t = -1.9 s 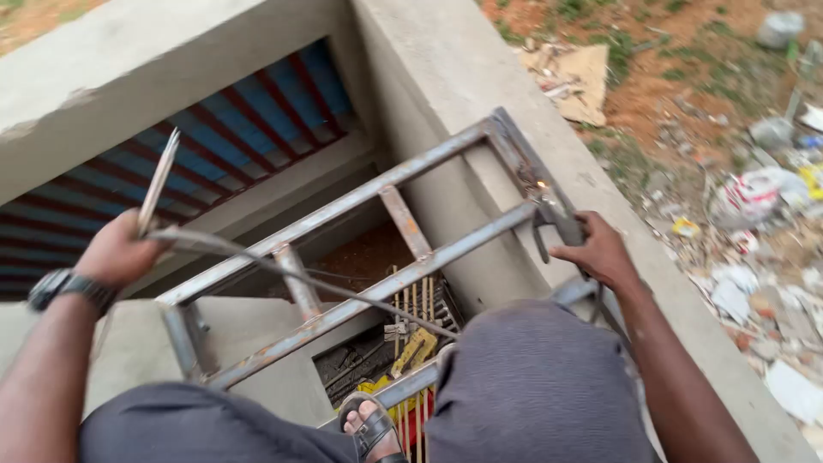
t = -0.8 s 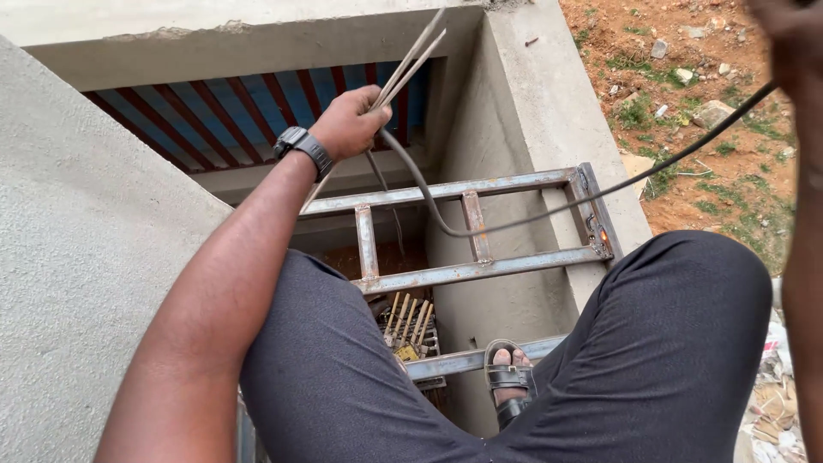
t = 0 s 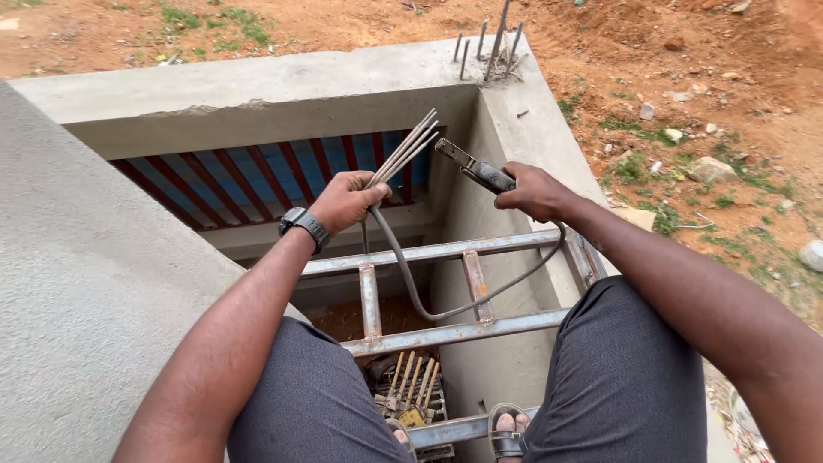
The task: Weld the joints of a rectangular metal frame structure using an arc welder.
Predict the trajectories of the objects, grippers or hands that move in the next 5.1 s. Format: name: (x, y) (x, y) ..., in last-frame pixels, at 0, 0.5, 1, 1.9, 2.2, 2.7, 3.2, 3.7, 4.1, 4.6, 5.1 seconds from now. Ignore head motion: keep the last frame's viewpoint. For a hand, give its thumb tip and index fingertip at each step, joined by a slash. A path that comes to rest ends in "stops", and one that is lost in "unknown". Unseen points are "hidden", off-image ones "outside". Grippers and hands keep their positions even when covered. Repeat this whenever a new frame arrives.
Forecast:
black electrode holder: (486, 175) (477, 171) (480, 189) (475, 187) (563, 183) (777, 437) (643, 425) (629, 422) (627, 427) (619, 442) (604, 438)
bundle of welding rods: (378, 179) (370, 184) (364, 208) (360, 197) (340, 205) (278, 254) (236, 276) (232, 280) (241, 280) (236, 274) (236, 269)
single welding rod: hidden hidden (378, 203) (376, 193) (423, 188) (514, 258) (608, 330) (598, 338) (602, 342) (594, 344) (587, 343)
gray welding cable: (444, 315) (419, 325) (385, 347) (391, 340) (413, 349) (357, 370) (320, 373) (314, 373) (320, 369) (320, 362) (318, 356)
left hand: (386, 188)/(386, 200) (379, 190)/(382, 202) (377, 205)/(372, 209) (373, 193)/(369, 204) (345, 214)/(342, 220) (284, 281)/(270, 271) (229, 301)/(236, 293) (225, 304)/(232, 298) (236, 301)/(237, 296) (235, 294)/(235, 290) (233, 285)/(235, 286)
right hand: (498, 204)/(505, 185) (492, 202)/(491, 185) (500, 215)/(491, 188) (487, 218)/(479, 186) (578, 210)/(565, 191) (752, 456)/(774, 433) outside/(664, 423) outside/(653, 419) outside/(654, 423) outside/(643, 431) outside/(634, 424)

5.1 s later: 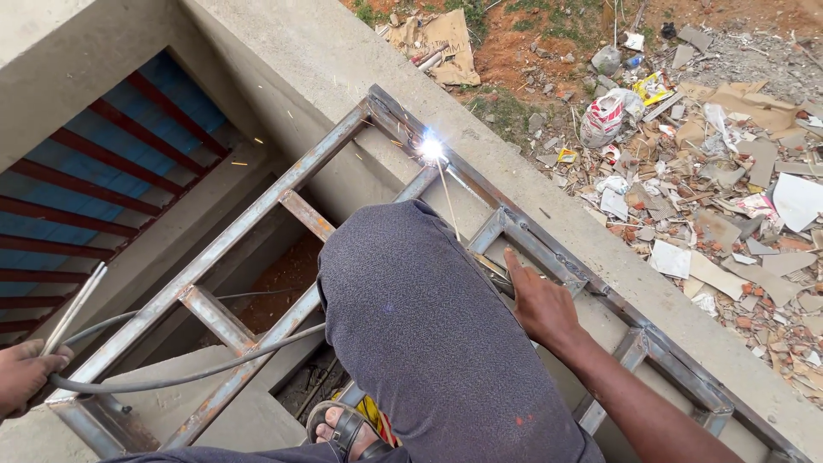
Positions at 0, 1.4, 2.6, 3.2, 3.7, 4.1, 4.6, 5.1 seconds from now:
bundle of welding rods: (54, 341) (78, 361) (83, 344) (84, 354) (78, 349) stops
single welding rod: (449, 199) (438, 203) (446, 195) (445, 200) (433, 182) (440, 189) (444, 195) (445, 194)
gray welding cable: (199, 374) (208, 398) (213, 384) (213, 392) (205, 389) stops
left hand: (65, 359)/(71, 357) (89, 378)/(84, 381) (90, 367)/(87, 362) (94, 373)/(91, 371) (88, 372)/(86, 367) (85, 370)/(82, 366) (87, 373)/(85, 369) (88, 369)/(89, 363)
right hand: (512, 295)/(513, 246) (504, 292)/(492, 258) (484, 301)/(487, 277) (480, 302)/(486, 276) (481, 298)/(481, 271) stops

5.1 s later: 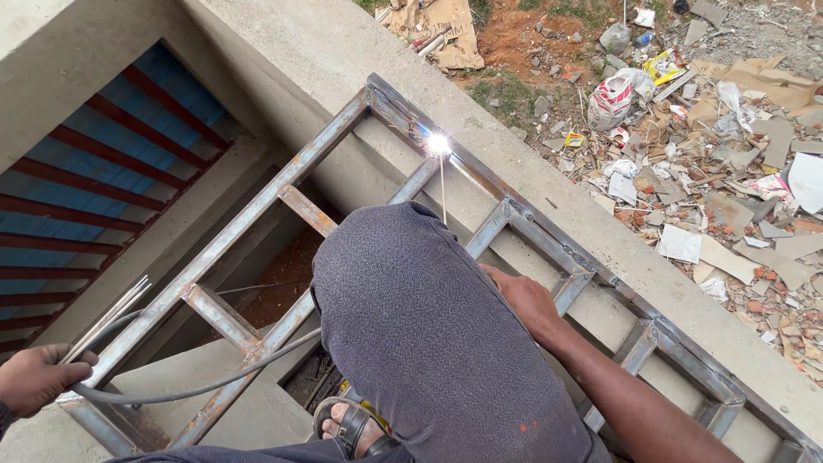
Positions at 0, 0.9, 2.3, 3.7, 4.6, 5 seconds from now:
black electrode holder: (490, 284) (485, 288) hidden hidden hidden (478, 269)
single welding rod: (444, 190) (431, 195) (422, 172) (436, 182) (437, 189) (432, 181)
left hand: (92, 369)/(92, 363) (95, 378)/(89, 378) (90, 375)/(89, 373) (93, 370)/(92, 366) (92, 373)/(90, 370) (80, 373)/(76, 369)
right hand: (480, 293)/(481, 268) (474, 295)/(478, 269) (480, 301)/(479, 304) (472, 286)/(467, 281) (472, 295)/(467, 267) (477, 289)/(470, 256)

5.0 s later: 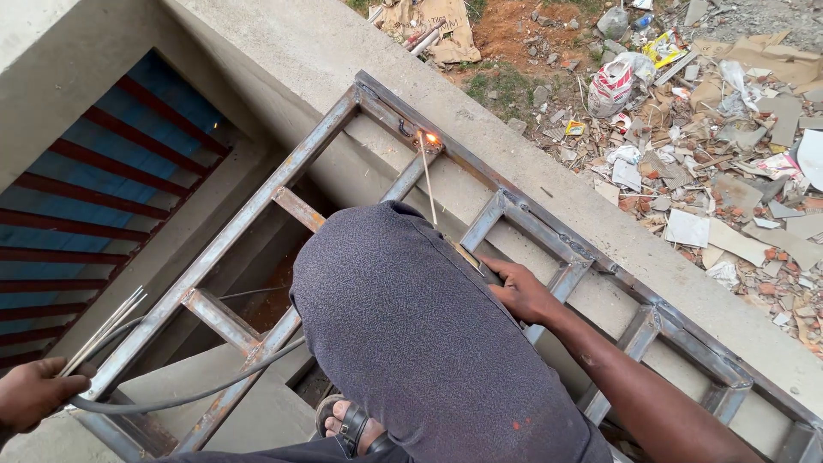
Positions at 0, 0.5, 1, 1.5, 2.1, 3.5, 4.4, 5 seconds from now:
single welding rod: (428, 179) (436, 191) (434, 191) (429, 186) (433, 188) (435, 195) (430, 193) (438, 201)
left hand: (87, 382)/(84, 378) (85, 383)/(82, 381) (86, 386)/(85, 383) (80, 390)/(75, 387) (91, 385)/(91, 378) (91, 390)/(89, 385) (86, 397)/(86, 390) (100, 393)/(101, 384)
right hand: (477, 287)/(470, 254) (477, 288)/(473, 260) (474, 289)/(471, 259) (471, 292)/(463, 259) (474, 276)/(465, 272) (475, 295)/(469, 264) (488, 295)/(472, 256) (477, 298)/(476, 263)

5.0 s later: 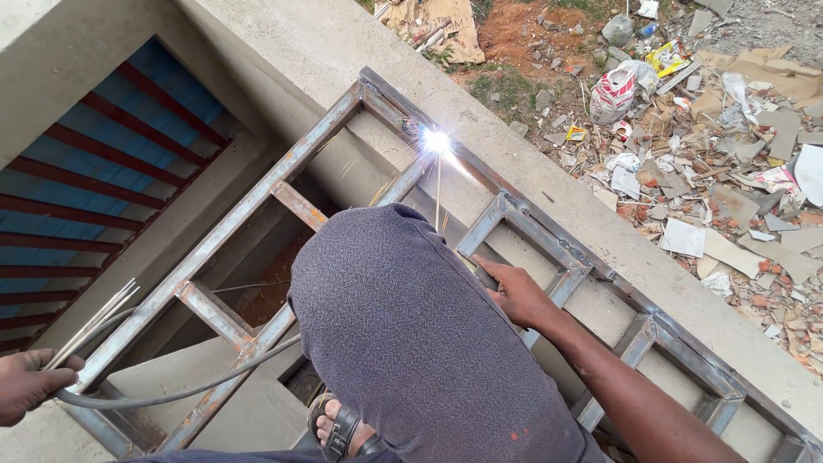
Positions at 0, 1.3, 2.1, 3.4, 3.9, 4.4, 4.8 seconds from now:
single welding rod: (438, 192) (435, 180) (424, 173) (441, 189) (430, 182) (440, 194) (447, 183)
right hand: (474, 291)/(474, 256) (474, 265)/(463, 264) (470, 275)/(460, 258) (476, 267)/(472, 274) (472, 283)/(465, 250) (476, 286)/(475, 254) (496, 281)/(478, 252)

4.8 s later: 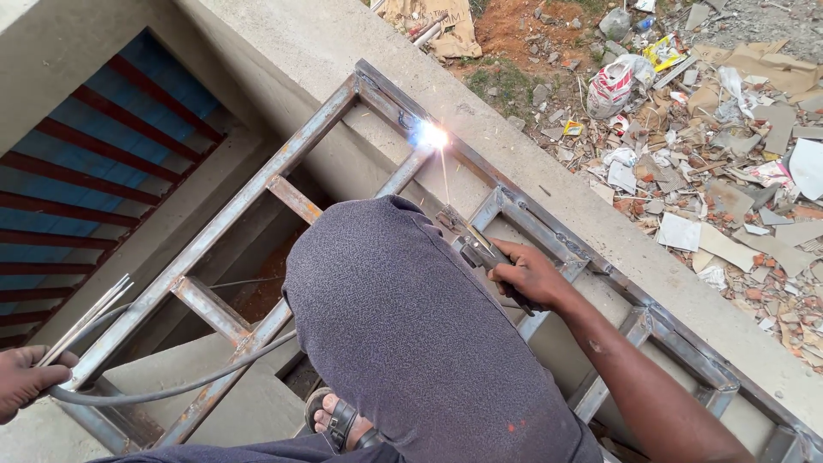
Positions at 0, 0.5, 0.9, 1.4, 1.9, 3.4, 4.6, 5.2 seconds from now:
black electrode holder: (487, 256) (489, 249) (485, 247) (457, 222) (429, 203) (435, 209) (424, 201) (428, 207)
single welding rod: (445, 177) (443, 170) (442, 172) (399, 150) (388, 145) (390, 152) (392, 147) (396, 153)
left hand: (72, 372)/(75, 362) (65, 378)/(67, 367) (77, 376)/(76, 365) (56, 377)/(58, 370) (61, 383)/(61, 374) (70, 379)/(69, 371) stops
right hand: (494, 275)/(476, 246) (494, 263)/(481, 248) (490, 264)/(475, 242) (463, 243)/(451, 210) (439, 224)/(432, 195) (431, 227)/(429, 195) (433, 223)/(429, 196) (441, 229)/(433, 195)

